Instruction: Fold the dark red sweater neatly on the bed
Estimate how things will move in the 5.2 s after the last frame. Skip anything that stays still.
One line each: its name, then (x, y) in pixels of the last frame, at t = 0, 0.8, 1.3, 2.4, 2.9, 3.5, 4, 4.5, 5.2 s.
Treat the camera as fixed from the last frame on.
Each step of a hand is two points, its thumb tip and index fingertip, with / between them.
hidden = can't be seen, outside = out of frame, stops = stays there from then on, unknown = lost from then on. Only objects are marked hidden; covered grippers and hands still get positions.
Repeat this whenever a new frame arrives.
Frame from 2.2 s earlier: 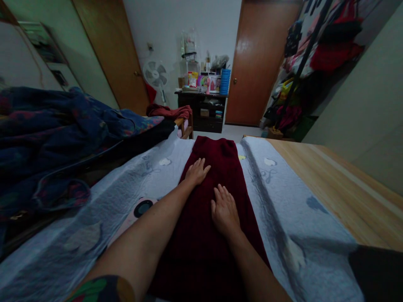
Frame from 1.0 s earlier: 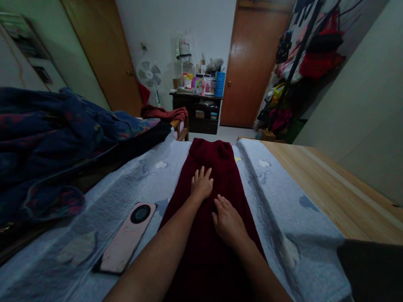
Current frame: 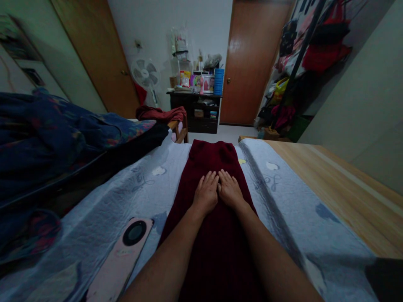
left hand: (215, 188)/(219, 176) (227, 196)/(221, 178) unknown
right hand: (218, 183)/(218, 172) (225, 181)/(229, 172) (227, 167)/(229, 169) (224, 165)/(228, 159) (227, 172)/(230, 165) (229, 176)/(226, 170) (215, 181)/(215, 168) stops

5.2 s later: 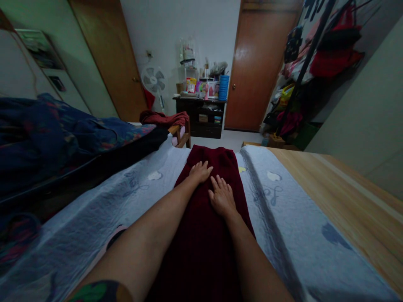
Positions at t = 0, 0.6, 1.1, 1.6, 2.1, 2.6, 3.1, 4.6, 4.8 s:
dark red sweater: (210, 201) (212, 200) (209, 201) (209, 199) (209, 199) (209, 203) (206, 210) (202, 227) (201, 230)
left hand: (212, 167)/(207, 162) (214, 165)/(211, 158) (215, 173)/(217, 169) (220, 171)/(213, 160) (214, 163)/(212, 158) (206, 191)/(206, 180) (208, 236)/(208, 212) (199, 273)/(206, 265) (193, 297)/(203, 300)
right hand: (209, 191)/(212, 177) (210, 191)/(214, 177) (210, 191)/(215, 180) (211, 191)/(216, 180) (211, 192)/(215, 180) (212, 192)/(216, 179) (211, 191)/(215, 179) (214, 298)/(204, 277) outside/(206, 301)

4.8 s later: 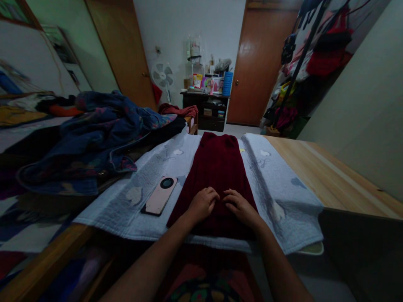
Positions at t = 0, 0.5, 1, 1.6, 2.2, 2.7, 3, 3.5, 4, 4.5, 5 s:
left hand: (215, 199)/(220, 201) (218, 215)/(221, 214) (216, 240)/(222, 212) (212, 228)/(223, 213) (212, 224)/(217, 206) (206, 220)/(216, 202) (205, 215)/(213, 207) (213, 218)/(216, 215) (209, 218)/(214, 210) (208, 216)/(212, 209) (218, 178)/(223, 172)
right hand: (227, 204)/(221, 203) (226, 211)/(220, 209) (224, 230)/(221, 207) (225, 237)/(221, 206) (226, 220)/(219, 206) (225, 217)/(220, 205) (225, 221)/(221, 204) (219, 223)/(214, 205) (220, 216)/(216, 207) (220, 210)/(215, 207) (223, 206)/(217, 207)

